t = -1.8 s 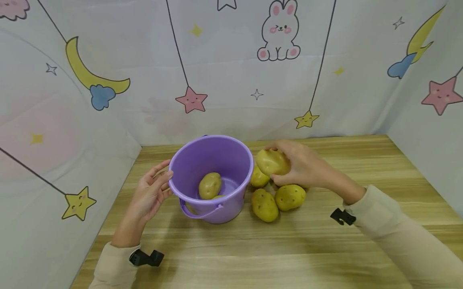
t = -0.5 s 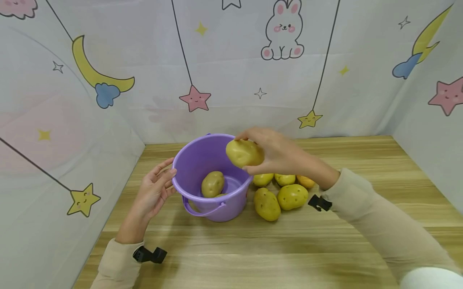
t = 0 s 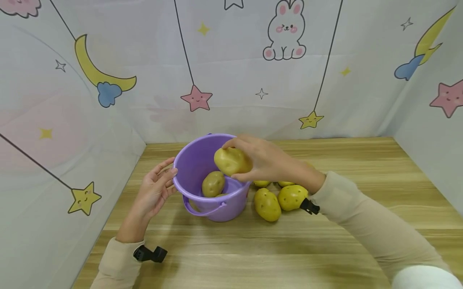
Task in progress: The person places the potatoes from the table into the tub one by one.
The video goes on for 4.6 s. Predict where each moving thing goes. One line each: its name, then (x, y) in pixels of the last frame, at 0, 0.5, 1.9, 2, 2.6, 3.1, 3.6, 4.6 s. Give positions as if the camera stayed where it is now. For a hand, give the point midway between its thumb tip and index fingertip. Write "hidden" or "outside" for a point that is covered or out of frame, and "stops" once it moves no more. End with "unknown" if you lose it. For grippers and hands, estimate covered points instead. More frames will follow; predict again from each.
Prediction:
smooth tan potato: (232, 161) (231, 163) (233, 182) stops
right hand: (225, 163) (223, 165) (243, 155) (244, 155) (251, 160) (255, 168) (258, 180) (257, 197)

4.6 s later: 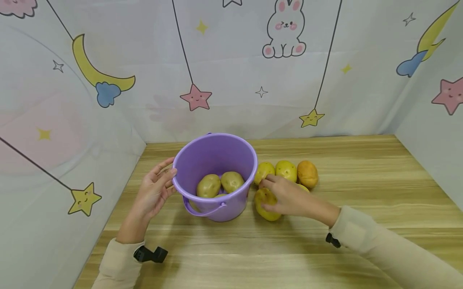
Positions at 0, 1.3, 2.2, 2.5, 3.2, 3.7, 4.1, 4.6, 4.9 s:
right hand: (256, 196) (255, 202) (255, 206) stops

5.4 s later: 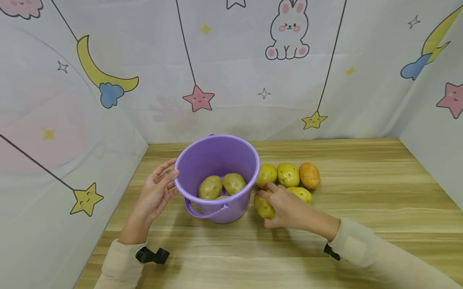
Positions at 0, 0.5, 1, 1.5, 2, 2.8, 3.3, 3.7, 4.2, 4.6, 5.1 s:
yellow dimpled potato: (265, 206) (267, 203) (270, 199) (274, 194) (275, 186) (278, 175) (278, 167) (277, 162) (271, 158) (264, 154) (254, 154)
right hand: (257, 208) (258, 203) (262, 199) (264, 196) (265, 189) (267, 178) (268, 170) (266, 166) (259, 162) (252, 159) (242, 159)

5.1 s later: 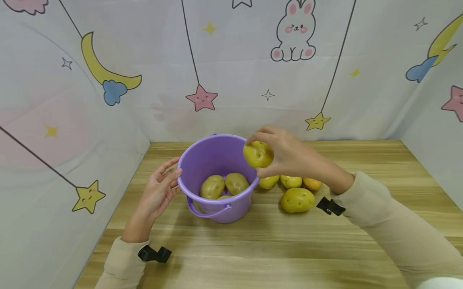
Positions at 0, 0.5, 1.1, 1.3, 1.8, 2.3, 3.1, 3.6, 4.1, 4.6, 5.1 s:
yellow dimpled potato: (258, 154) (248, 155) (239, 160) (237, 161) (235, 165) (234, 166) (225, 181) stops
right hand: (246, 159) (238, 160) (230, 164) (228, 166) (225, 168) (226, 169) (233, 160) (243, 157) (254, 155) (266, 156) (273, 165)

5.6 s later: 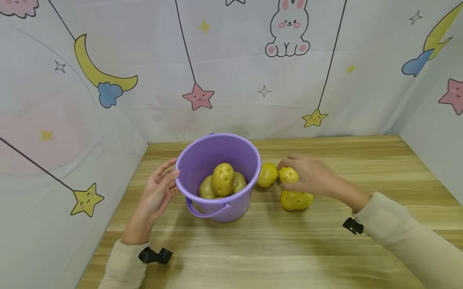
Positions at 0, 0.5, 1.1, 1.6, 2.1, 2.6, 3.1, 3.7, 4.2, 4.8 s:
right hand: (276, 177) (280, 186) (282, 193) (282, 194) (285, 196) (285, 198) (284, 199) (284, 199) (285, 197) (287, 191)

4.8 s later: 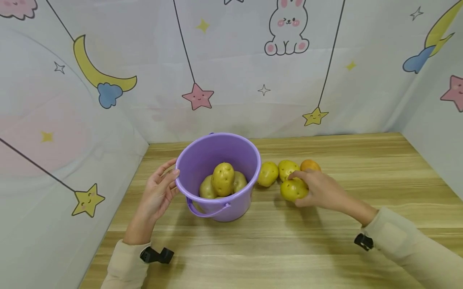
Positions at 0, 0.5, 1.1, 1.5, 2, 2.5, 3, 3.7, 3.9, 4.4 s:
yellow dimpled potato: (294, 189) (295, 180) (292, 169) (289, 159) (283, 153) (275, 149) (268, 149) (251, 151) (248, 151) (239, 154)
right hand: (287, 190) (288, 180) (284, 168) (282, 159) (274, 153) (267, 151) (258, 151) (243, 153) (239, 154) (231, 158)

